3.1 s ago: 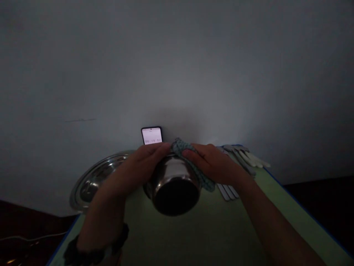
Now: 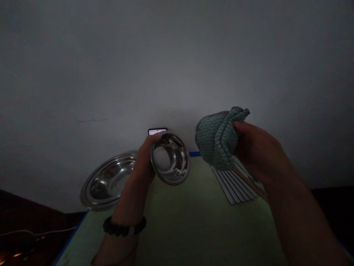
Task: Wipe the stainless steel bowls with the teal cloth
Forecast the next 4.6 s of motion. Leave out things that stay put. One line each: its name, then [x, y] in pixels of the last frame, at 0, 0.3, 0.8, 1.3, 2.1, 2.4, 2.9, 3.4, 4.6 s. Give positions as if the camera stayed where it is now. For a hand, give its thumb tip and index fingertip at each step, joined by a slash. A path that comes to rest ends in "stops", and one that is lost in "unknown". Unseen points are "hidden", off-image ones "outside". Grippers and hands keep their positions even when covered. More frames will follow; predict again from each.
small stainless steel bowl: hidden [180, 164] [189, 168] [177, 160] [190, 168] [183, 142] [190, 175] [191, 134] [176, 134]
teal cloth: [218, 138] [196, 146] [196, 142] [191, 139] [199, 150] [187, 158] [199, 147] [201, 146] [213, 134]
right hand: [229, 123]/[221, 126] [199, 144]/[189, 142] [192, 149]/[198, 136] [186, 152]/[187, 136] [192, 142]/[195, 145] [180, 149]/[177, 149] [197, 151]/[191, 148] [201, 139]/[193, 137] [208, 131]/[206, 128]

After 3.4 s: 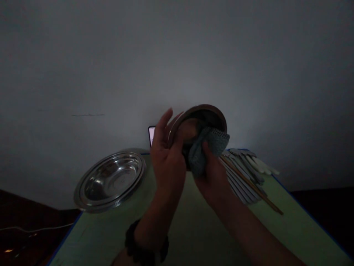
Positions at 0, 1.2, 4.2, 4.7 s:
small stainless steel bowl: [197, 133] [181, 133] [204, 134] [180, 134]
teal cloth: [206, 146] [218, 134] [207, 136] [177, 150]
left hand: [188, 129]/[178, 105] [176, 123]/[167, 111] [192, 129]/[193, 122] [154, 121]/[173, 130]
right hand: [207, 138]/[197, 136] [213, 130]/[210, 127] [193, 152]/[186, 130] [177, 168]/[168, 156]

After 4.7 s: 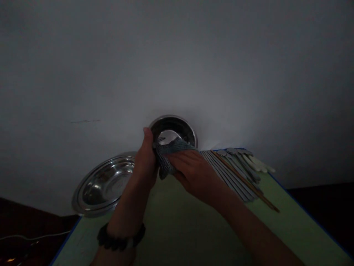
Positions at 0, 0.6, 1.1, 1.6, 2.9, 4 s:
small stainless steel bowl: [173, 137] [169, 158] [177, 187] [178, 151] [195, 143] [303, 193]
teal cloth: [170, 154] [218, 147] [209, 169] [211, 149] hidden [191, 173]
left hand: [146, 126]/[167, 134] [156, 130]/[161, 145] [189, 152]/[182, 171] [153, 128]/[163, 140] [158, 134]/[169, 146] [266, 212]/[265, 196]
right hand: [171, 171]/[162, 160] [207, 152]/[201, 154] [189, 158]/[198, 171] [212, 136]/[206, 148] unknown

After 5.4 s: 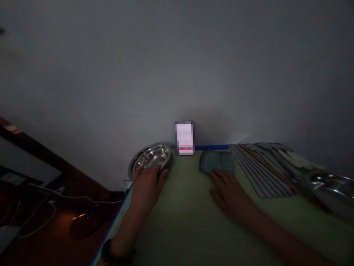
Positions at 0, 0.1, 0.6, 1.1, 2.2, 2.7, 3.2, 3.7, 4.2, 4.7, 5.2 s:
wider stainless steel bowl: [152, 159] [152, 159] [161, 151] [205, 183] [210, 178] [203, 171] [215, 170] [207, 165] [213, 167] [211, 170] [206, 163]
teal cloth: [217, 163] [217, 163] [217, 163] [237, 163] [217, 163] [217, 161] [231, 166] [216, 166] [221, 170] [219, 172] [222, 167]
left hand: [166, 171]/[163, 169] [165, 170]/[164, 169] [164, 172]/[169, 168] [206, 207]/[216, 201] [199, 189]/[197, 166] [194, 178]/[188, 160] [201, 173]/[199, 163] [195, 169]/[192, 158] [201, 174]/[197, 158] [196, 170]/[195, 161] [200, 169]/[195, 162]
right hand: [213, 190]/[210, 175] [213, 191]/[211, 175] [214, 190]/[211, 174] [244, 169]/[241, 157] [218, 169]/[221, 155] [216, 157]/[214, 164] [227, 164]/[230, 159] [221, 165]/[229, 154] [223, 163]/[224, 158] [220, 165]/[223, 159] [223, 162]/[218, 160]

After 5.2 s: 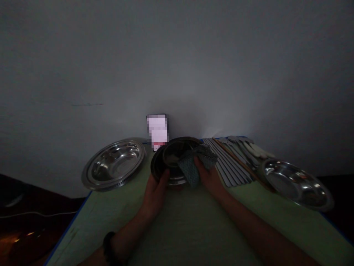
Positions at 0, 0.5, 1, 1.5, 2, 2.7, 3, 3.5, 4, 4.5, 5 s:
wider stainless steel bowl: [178, 161] [185, 159] [188, 163] [183, 164] [184, 167] [182, 167] [181, 161] [185, 164] [180, 169] [184, 169] [180, 163]
teal cloth: [195, 163] [200, 157] [200, 161] [198, 161] [198, 162] [196, 161] [196, 158] [200, 160] [199, 165] [196, 164] [192, 163]
left hand: [171, 168]/[168, 160] [170, 167]/[168, 158] [177, 173]/[178, 165] [176, 174]/[176, 173] unknown
right hand: [195, 158]/[192, 156] [197, 160]/[200, 151] [197, 158]/[199, 151] [195, 160]/[199, 153] [197, 160]/[198, 153] [194, 159]/[194, 153] [195, 158]/[192, 157] [197, 159]/[198, 152] [192, 170]/[200, 155] [194, 159]/[193, 162] [189, 161]/[198, 150]

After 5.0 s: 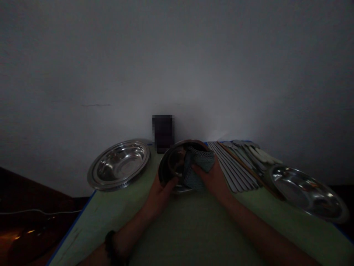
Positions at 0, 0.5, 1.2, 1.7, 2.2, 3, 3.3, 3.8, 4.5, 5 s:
wider stainless steel bowl: [185, 166] [204, 156] [187, 169] [193, 173] [194, 168] [198, 160] [205, 148] [190, 160] [181, 164] [189, 172]
teal cloth: [197, 166] [209, 162] [202, 165] [205, 166] [204, 162] [204, 163] [224, 148] [218, 162] [226, 160] [238, 125]
left hand: [177, 176]/[174, 164] [173, 163]/[172, 151] [166, 165]/[167, 152] [176, 170]/[181, 162] [185, 173]/[197, 166] [187, 166]/[183, 144] [215, 131]/[229, 105] [199, 136]/[210, 120] [182, 140]/[190, 129] [189, 143]/[199, 138]
right hand: [194, 165]/[203, 153] [209, 156]/[206, 152] [201, 160]/[203, 156] [203, 160]/[208, 154] [205, 156]/[200, 154] [204, 149]/[204, 143] [222, 135]/[224, 128] [214, 150]/[212, 130] [226, 139]/[217, 140] [230, 137]/[234, 130]

